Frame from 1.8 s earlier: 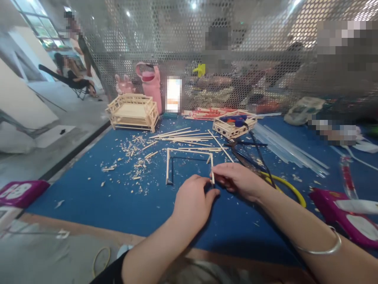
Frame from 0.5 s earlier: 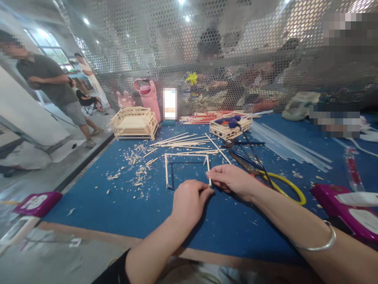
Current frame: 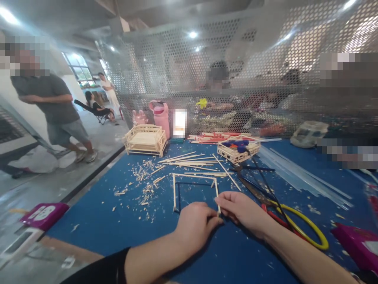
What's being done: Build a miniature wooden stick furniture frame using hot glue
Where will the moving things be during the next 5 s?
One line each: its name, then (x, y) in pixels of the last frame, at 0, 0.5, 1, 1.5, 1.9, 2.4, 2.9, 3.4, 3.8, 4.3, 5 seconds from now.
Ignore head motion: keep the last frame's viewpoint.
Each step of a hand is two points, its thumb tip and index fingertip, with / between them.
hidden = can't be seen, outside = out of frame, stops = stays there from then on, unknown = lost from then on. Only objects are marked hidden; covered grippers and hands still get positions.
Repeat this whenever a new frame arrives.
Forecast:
left hand: (223, 220)/(223, 223) (221, 219)/(219, 221) (221, 216)/(218, 219) (222, 218)/(221, 220) (222, 215)/(220, 219) (220, 214)/(218, 217) (220, 214)/(217, 219) (203, 208)/(203, 201) (180, 196)/(183, 169) (172, 201)/(187, 179) (173, 200)/(188, 178)

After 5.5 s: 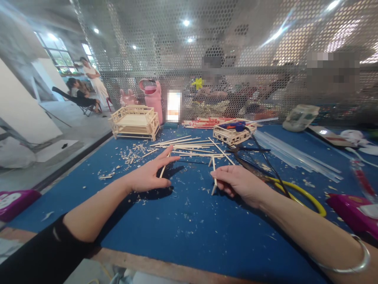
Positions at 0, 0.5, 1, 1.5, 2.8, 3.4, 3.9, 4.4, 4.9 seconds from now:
thin wooden stick: (221, 151) (221, 151) (221, 151) (221, 151) (227, 153) (224, 146) (193, 188) (192, 189) (192, 199)
left hand: (169, 183)/(180, 158) (169, 166)/(174, 145) (153, 145)/(152, 139) (194, 181)/(198, 175) (196, 174)/(199, 164) (149, 159)/(148, 147) (162, 185)/(161, 168) (160, 180)/(162, 177) (147, 180)/(155, 164)
right hand: (208, 174)/(220, 184) (226, 155)/(225, 172) (234, 165)/(231, 166) (226, 173)/(222, 177) (233, 160)/(236, 164) (251, 173)/(249, 178) (235, 197)/(225, 192) (237, 195)/(226, 193) (247, 202)/(233, 200)

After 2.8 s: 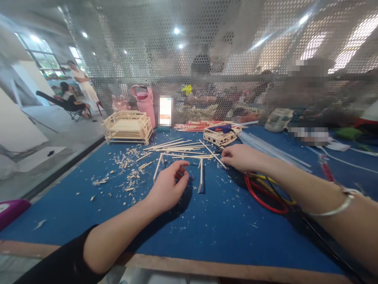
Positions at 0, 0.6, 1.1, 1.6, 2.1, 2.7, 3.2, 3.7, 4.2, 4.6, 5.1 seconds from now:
thin wooden stick: (214, 155) (208, 149) (181, 188) (180, 188) (180, 197) (196, 242) (183, 248) hidden hidden (214, 268) (241, 261)
blue-handled cutting pliers: (230, 154) (230, 154) (230, 154) (230, 154) (230, 154) (230, 154) (228, 152) (278, 157) outside (269, 219) (250, 219)
left hand: (187, 175)/(191, 166) (144, 163)/(142, 152) (156, 187)/(155, 171) (154, 182)/(156, 180) (142, 183)/(149, 168) (201, 215)/(200, 238) (196, 215)/(198, 240) (222, 253)/(234, 263) outside (222, 215)/(228, 226) (235, 220)/(246, 238)
right hand: (221, 161)/(224, 164) (235, 171)/(234, 176) (222, 193)/(214, 190) (223, 192)/(215, 191) (231, 196)/(220, 196) (253, 184)/(249, 180) (228, 161)/(230, 159) (308, 184)/(297, 191) unknown

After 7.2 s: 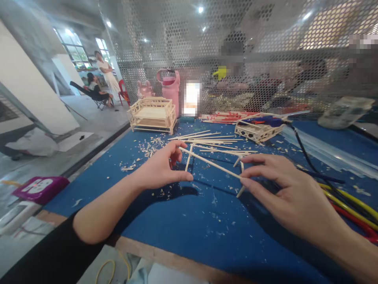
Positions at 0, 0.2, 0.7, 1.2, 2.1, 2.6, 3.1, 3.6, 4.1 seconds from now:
thin wooden stick: (210, 163) (207, 162) (205, 169) (206, 176) (218, 177) stops
left hand: (192, 178)/(187, 151) (193, 183)/(194, 165) (191, 176)/(193, 170) (191, 176)/(192, 169) (192, 169)/(190, 168) stops
right hand: (245, 178)/(241, 182) (240, 176)/(237, 182) (238, 179)/(236, 187) (238, 182)/(237, 190) (249, 189)/(251, 193) (250, 187)/(252, 192) (255, 191)/(249, 192) (254, 189)/(249, 192) (266, 191)/(250, 186)

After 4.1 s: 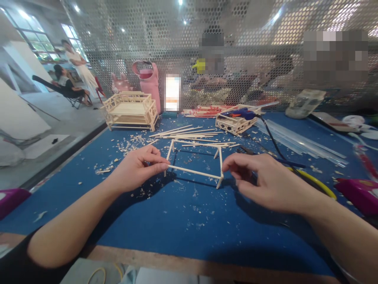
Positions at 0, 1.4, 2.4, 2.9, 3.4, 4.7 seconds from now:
thin wooden stick: (195, 172) (167, 174) (199, 258) (215, 251) outside (238, 221)
blue-handled cutting pliers: (249, 153) hidden (251, 157) outside (351, 237) (274, 231)
left hand: (168, 166)/(170, 166) (147, 160)/(139, 162) (178, 198)/(173, 219) (262, 263)/(239, 234) outside (243, 228)/(247, 247)
right hand: (238, 180)/(225, 178) (224, 172)/(215, 155) (250, 178)/(254, 183) unknown

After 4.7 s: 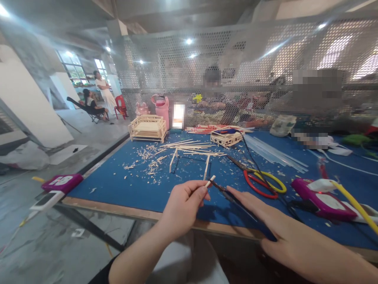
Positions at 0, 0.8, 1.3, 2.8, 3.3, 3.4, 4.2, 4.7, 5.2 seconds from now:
thin wooden stick: (207, 185) (214, 185) (201, 184) (189, 170) (190, 171) (190, 171) (191, 168) (191, 168) (189, 165)
blue-handled cutting pliers: (232, 198) (229, 193) (230, 160) (227, 156) stops
left hand: (208, 186)/(212, 198) (213, 185)/(219, 193) (194, 185)/(206, 182) (175, 169)/(175, 168) (174, 170)/(177, 169) (174, 169)/(177, 169) (175, 166)/(178, 168) stops
right hand: (260, 238)/(227, 191) (237, 211)/(230, 208) (229, 167)/(236, 161) (205, 172)/(203, 175) (205, 172)/(203, 176) (205, 172)/(203, 176) (209, 177)/(206, 166) (217, 180)/(211, 172) (208, 181)/(204, 159)

